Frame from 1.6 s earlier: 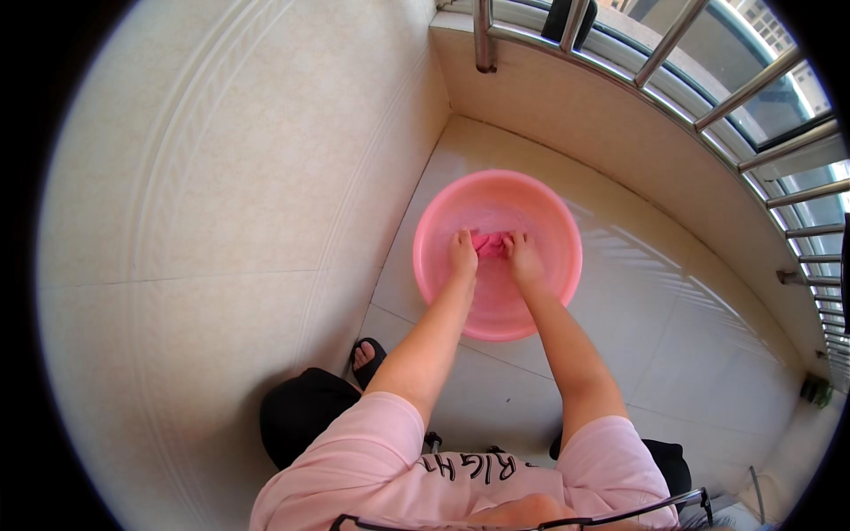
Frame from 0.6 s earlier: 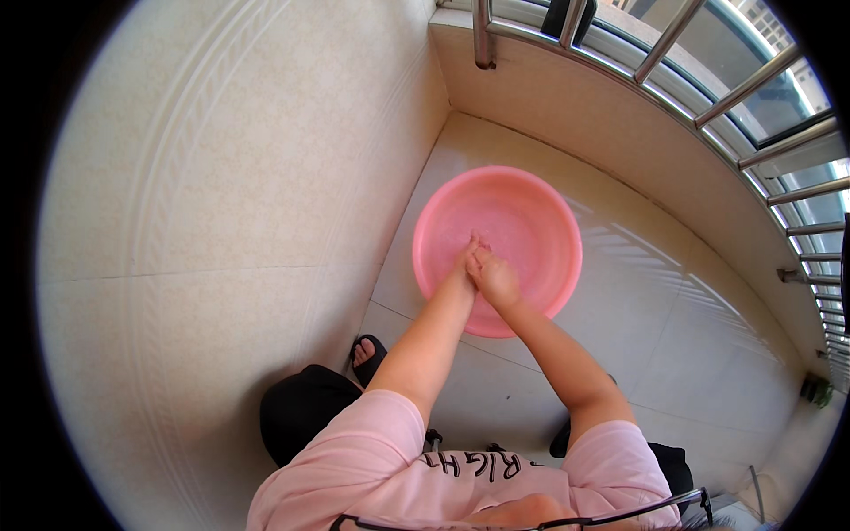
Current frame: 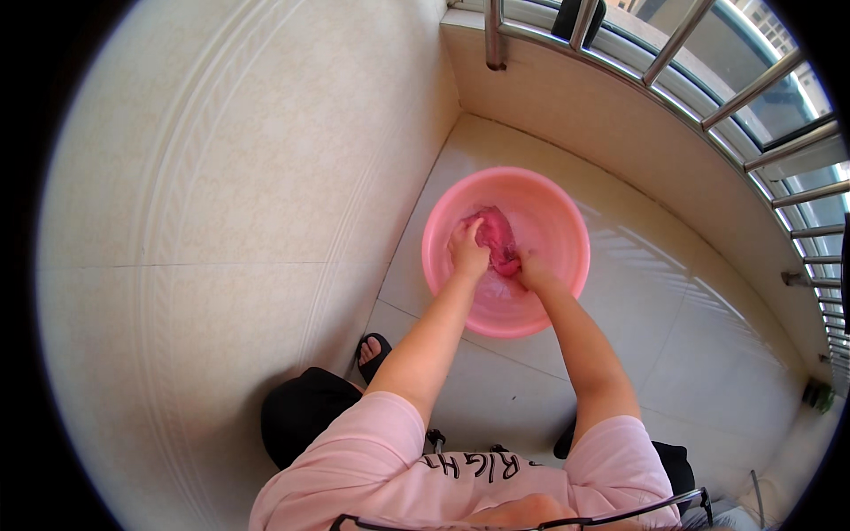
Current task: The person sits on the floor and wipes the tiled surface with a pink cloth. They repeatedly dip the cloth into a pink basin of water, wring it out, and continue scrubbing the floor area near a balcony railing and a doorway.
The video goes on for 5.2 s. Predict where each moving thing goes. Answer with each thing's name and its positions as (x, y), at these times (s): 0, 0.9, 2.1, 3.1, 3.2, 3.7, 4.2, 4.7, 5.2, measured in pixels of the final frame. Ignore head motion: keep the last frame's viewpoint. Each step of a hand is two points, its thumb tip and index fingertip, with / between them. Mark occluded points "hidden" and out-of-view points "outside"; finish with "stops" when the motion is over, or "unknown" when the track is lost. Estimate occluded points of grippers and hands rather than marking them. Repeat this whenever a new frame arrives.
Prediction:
pink cloth: (497, 239) (502, 257) (493, 238) (454, 295) (451, 298) (460, 309) (485, 307) (515, 300) (502, 300)
pink plastic basin: (506, 251) (506, 251) (506, 251) (499, 252) (497, 251) (506, 253) (529, 229) (556, 213) (544, 207)
left hand: (482, 251)/(474, 223) (510, 231)/(506, 232) (490, 225)/(495, 236) (448, 260)/(439, 260) (440, 264)/(429, 263) (452, 276)/(454, 274) (480, 270)/(478, 279) (503, 260)/(511, 275) (484, 289)/(499, 288)
right hand: (514, 268)/(511, 256) (516, 235)/(490, 245) (480, 276)/(486, 278) (545, 266)/(552, 263) (563, 267)/(572, 273) (541, 302)/(549, 321) (578, 263)/(584, 281) (590, 243)/(591, 244) (536, 281)/(541, 266)

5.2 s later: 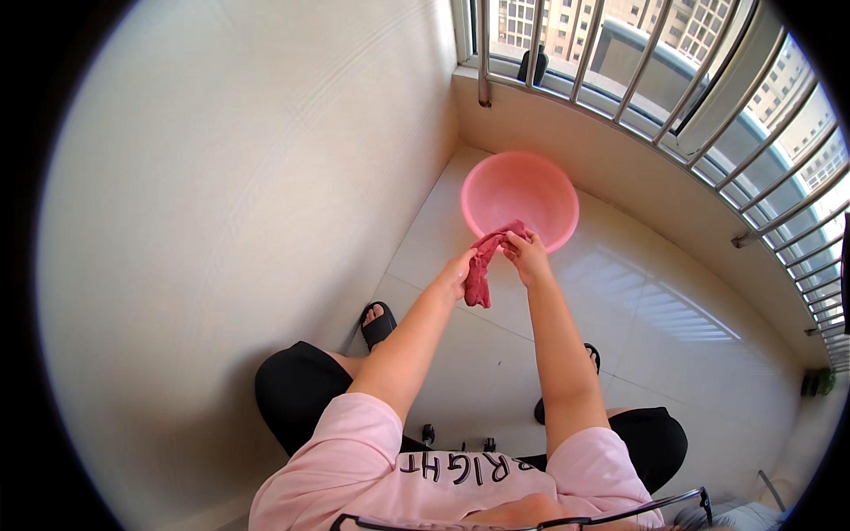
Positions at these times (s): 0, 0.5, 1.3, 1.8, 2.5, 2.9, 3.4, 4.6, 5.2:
pink cloth: (486, 256) (475, 283) (474, 317) (456, 314) (441, 283) (439, 270) (416, 258) (425, 322) (424, 288)
left hand: (473, 250)/(484, 253) (481, 270)/(486, 267) (448, 311)/(446, 286) (418, 301)/(418, 295) (414, 266)/(406, 256) (408, 263)/(405, 256) (372, 287)/(370, 283) (418, 364)/(405, 366) (434, 387)/(423, 392)
right hand: (509, 233)/(514, 230) (489, 262)/(496, 257) (502, 308)/(507, 287) (466, 286)/(472, 281) (433, 245)/(438, 245) (431, 241)/(435, 240) (397, 236)/(402, 235) (398, 310)/(399, 306) (420, 279)/(414, 268)

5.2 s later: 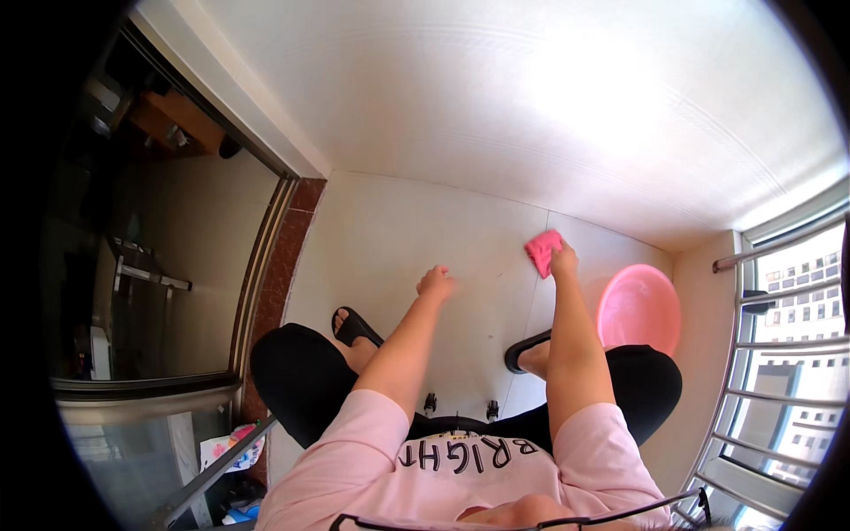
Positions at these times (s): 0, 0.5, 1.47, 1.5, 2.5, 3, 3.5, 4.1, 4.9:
pink cloth: (543, 251) (539, 253) (433, 226) (427, 229) (513, 284) (425, 246) (522, 226) (469, 214) (405, 222)
left hand: (453, 280)/(444, 271) (427, 292)/(402, 266) (413, 286)/(378, 262) (413, 286)/(378, 262) (412, 289)/(382, 258) (410, 294)/(385, 259) unknown
right hand: (551, 246)/(559, 238) (531, 253)/(541, 240) (417, 236)/(425, 217) (411, 239)/(417, 219) (498, 288)/(513, 270) (409, 259)/(414, 237) (520, 226)/(525, 217) (457, 219)/(468, 205) (404, 228)/(400, 217)

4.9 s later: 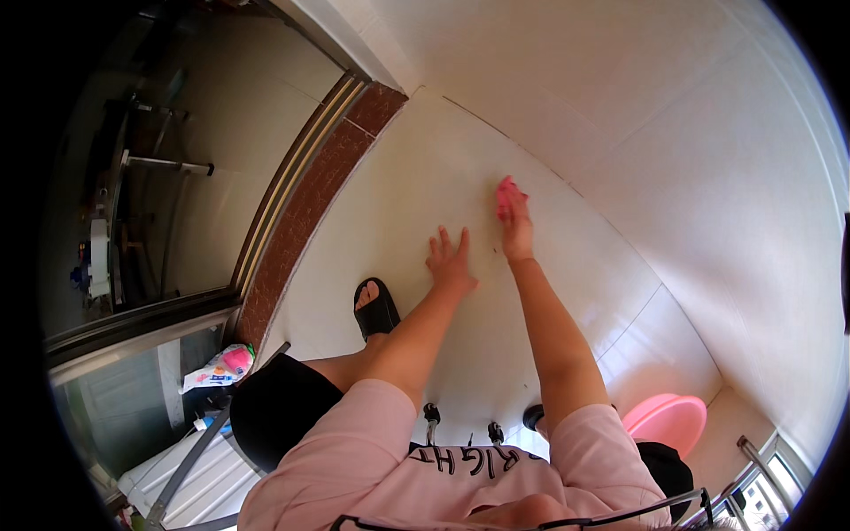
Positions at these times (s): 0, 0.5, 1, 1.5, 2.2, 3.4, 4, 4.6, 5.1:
pink cloth: (509, 198) (560, 266) (572, 327) (591, 371) (557, 411) (584, 341) (515, 290) (564, 337) (552, 399)
left hand: (476, 287)/(464, 230) (490, 316)/(477, 267) (489, 368)/(475, 326) (466, 388)/(465, 354) (461, 378)/(457, 339) (478, 373)/(465, 327) (481, 374)/(467, 328) (486, 371)/(473, 329) (507, 431)/(482, 396)
right hand: (503, 205)/(505, 186) (556, 270)/(561, 254) (568, 327)/(573, 312) (588, 375)/(592, 360) (547, 406)/(567, 407) (582, 344)/(590, 329) (501, 297)/(510, 280) (562, 344)/(566, 328) (554, 405)/(556, 388)

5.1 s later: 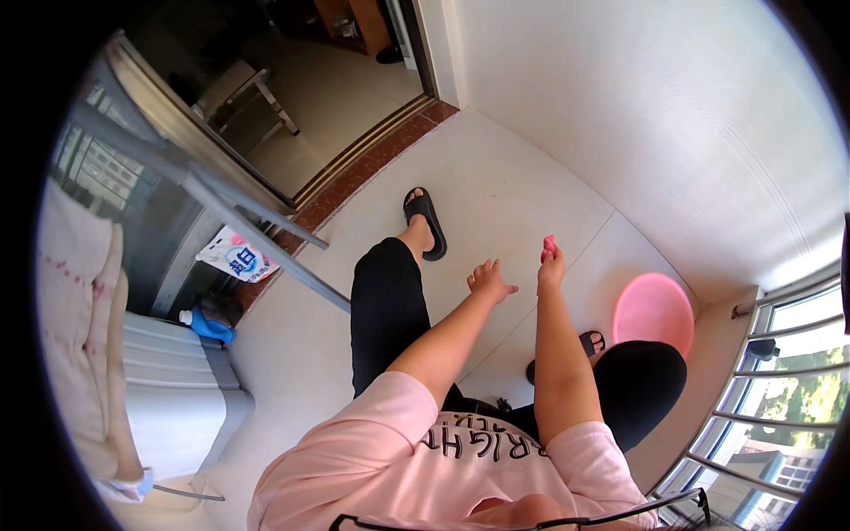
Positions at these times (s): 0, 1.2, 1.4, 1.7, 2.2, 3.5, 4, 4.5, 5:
pink cloth: (549, 247) (464, 371) (458, 378) (449, 320) (481, 250) (471, 323) (483, 315) (423, 359) (486, 268)
left hand: (516, 292)/(495, 260) (441, 290)/(434, 277) (428, 288)/(426, 277) (427, 277)/(426, 268) (423, 280)/(423, 272) (427, 284)/(427, 277) (426, 278)/(427, 272) (425, 265)/(428, 264) (429, 259)/(431, 259)
right hand: (550, 247)/(550, 240) (473, 381)/(460, 376) (465, 389)/(452, 383) (454, 334)/(441, 321) (484, 262)/(477, 252) (476, 332)/(466, 324) (491, 327)/(479, 318) (427, 376)/(411, 364) (484, 280)/(479, 264)

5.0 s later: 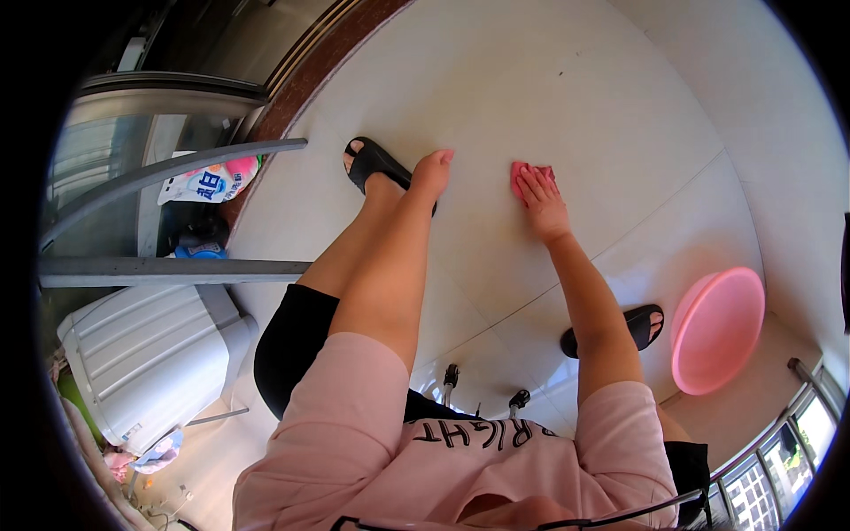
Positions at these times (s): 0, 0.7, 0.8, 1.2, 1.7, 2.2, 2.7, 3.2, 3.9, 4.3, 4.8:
pink cloth: (531, 181) (550, 182) (536, 185) (472, 293) (522, 155) (574, 226) (563, 157) (536, 65) (599, 114) (586, 125) (567, 115)
left hand: (448, 155)/(451, 153) (446, 178)/(453, 152) (445, 179)/(455, 153) (444, 177)/(457, 154) (442, 171)/(446, 147) (463, 156)/(469, 127) (485, 163)/(469, 108) (485, 170)/(467, 113) (500, 144)/(490, 109) (556, 127)/(537, 110) (529, 100)/(505, 77)
right hand: (525, 198)/(521, 173) (552, 204)/(540, 183) (540, 204)/(529, 182) (476, 304)/(458, 296) (524, 171)/(510, 150) (582, 246)/(566, 229) (576, 176)/(556, 157) (547, 81)/(529, 64) (614, 101)/(601, 82) (604, 107)/(588, 84) (583, 92)/(569, 75)

